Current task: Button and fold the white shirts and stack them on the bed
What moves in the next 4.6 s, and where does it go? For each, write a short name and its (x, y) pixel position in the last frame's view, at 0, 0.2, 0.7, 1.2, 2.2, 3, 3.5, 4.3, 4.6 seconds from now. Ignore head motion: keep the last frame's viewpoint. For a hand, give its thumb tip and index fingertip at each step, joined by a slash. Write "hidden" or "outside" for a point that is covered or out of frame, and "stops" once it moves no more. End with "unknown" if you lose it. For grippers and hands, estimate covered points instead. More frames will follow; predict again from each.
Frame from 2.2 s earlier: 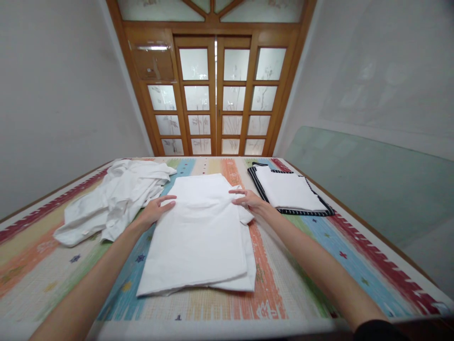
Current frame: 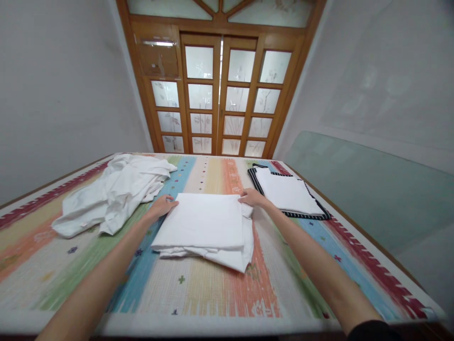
left hand: (179, 202)/(174, 200) (177, 205)/(173, 206) (183, 205)/(178, 208) (186, 207)/(183, 210) (186, 211)/(183, 210) (186, 211)/(181, 207) (183, 210)/(175, 194) (223, 254)/(225, 219) (221, 237)/(219, 214)
right hand: (239, 201)/(241, 199) (243, 194)/(246, 192) (239, 201)/(244, 191) (242, 211)/(238, 192) (244, 203)/(248, 187) (248, 195)/(253, 188) (250, 200)/(251, 189) (222, 215)/(223, 198) (221, 240)/(216, 218)

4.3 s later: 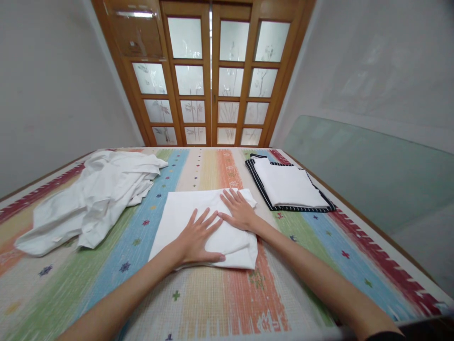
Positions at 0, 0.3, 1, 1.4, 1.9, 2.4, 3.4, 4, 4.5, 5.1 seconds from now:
folded white shirt: (206, 225) (207, 226) (207, 230) (215, 231) (208, 228) (208, 229) (211, 235) (218, 240) (261, 209) (303, 174)
left hand: (222, 261)/(223, 220) (219, 243)/(216, 215) (192, 204)/(192, 193) (217, 201)/(216, 193) (196, 194)/(194, 195) (181, 211)/(176, 216) (185, 220)/(184, 216) (190, 229)/(190, 214) (223, 200)/(218, 189) (266, 171)/(260, 165)
right hand: (219, 215)/(221, 196) (219, 245)/(213, 220) (229, 271)/(215, 249) (184, 278)/(179, 254) (213, 278)/(205, 279) (247, 219)/(248, 211) (236, 212)/(235, 205) (240, 218)/(234, 209) (272, 193)/(268, 183) (309, 169)/(304, 160)

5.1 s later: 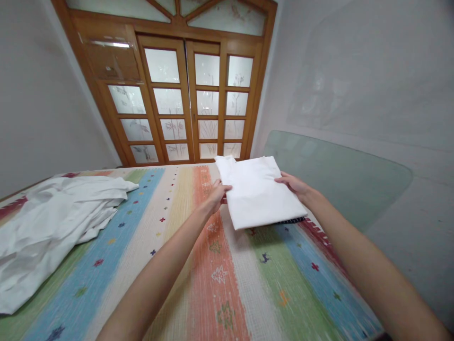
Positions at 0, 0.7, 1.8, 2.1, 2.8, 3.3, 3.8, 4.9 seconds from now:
white button-up shirt: (51, 225) (51, 225) (51, 225) (51, 225) (51, 225) (32, 244) (105, 232) (138, 231)
left hand: (234, 188)/(229, 182) (241, 190)/(236, 185) (261, 219)/(255, 208) (250, 230)/(250, 213) (90, 210)/(66, 206) (93, 200)/(88, 206) (187, 208)/(187, 206) (112, 209)/(111, 197)
right hand: (274, 183)/(269, 175) (274, 186)/(271, 180) (259, 188)/(265, 184) (261, 189)/(268, 184) (195, 216)/(200, 205) (195, 217)/(200, 205) (200, 212)/(196, 208) (208, 185)/(208, 182)

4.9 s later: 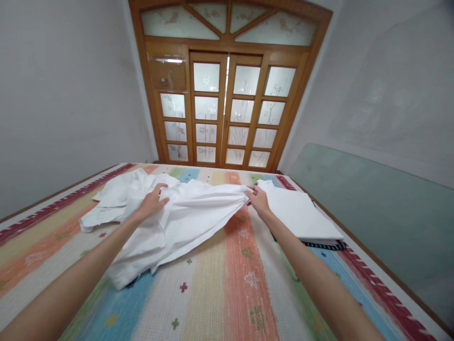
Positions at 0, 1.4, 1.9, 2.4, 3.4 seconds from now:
white button-up shirt: (177, 220) (207, 208) (207, 211) (208, 217) (208, 201)
left hand: (168, 198)/(167, 188) (182, 221)/(183, 220) (199, 249)/(201, 236) (188, 223)/(184, 223) (165, 179)/(169, 174)
right hand: (246, 192)/(245, 189) (220, 219)/(221, 223) (235, 199)/(237, 193) (225, 215)/(212, 204) (257, 178)/(254, 184)

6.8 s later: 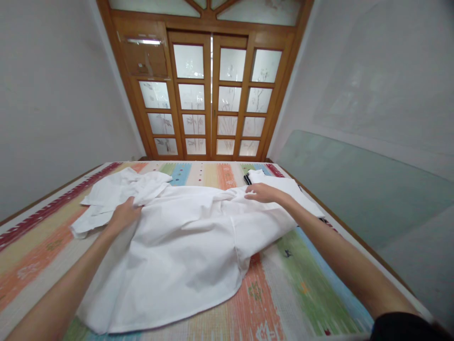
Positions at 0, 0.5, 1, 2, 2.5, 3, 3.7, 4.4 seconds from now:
white button-up shirt: (188, 251) (189, 259) (187, 259) (192, 240) (199, 248) (196, 244) (197, 238) (198, 238)
left hand: (143, 205)/(139, 203) (152, 215)/(151, 209) (146, 217)/(147, 208) (159, 214)/(160, 210) (201, 223)/(204, 228) (162, 200)/(164, 197) (117, 168)/(104, 173) unknown
right hand: (247, 198)/(246, 196) (195, 223)/(194, 205) (195, 229)/(194, 211) unknown

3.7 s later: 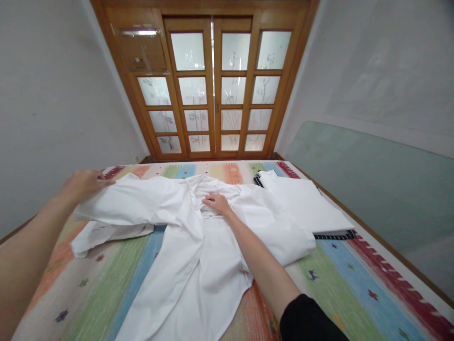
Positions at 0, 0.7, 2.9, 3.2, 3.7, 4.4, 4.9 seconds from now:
white button-up shirt: (206, 251) (207, 250) (214, 243) (216, 242) (216, 242) (215, 242) (221, 240)

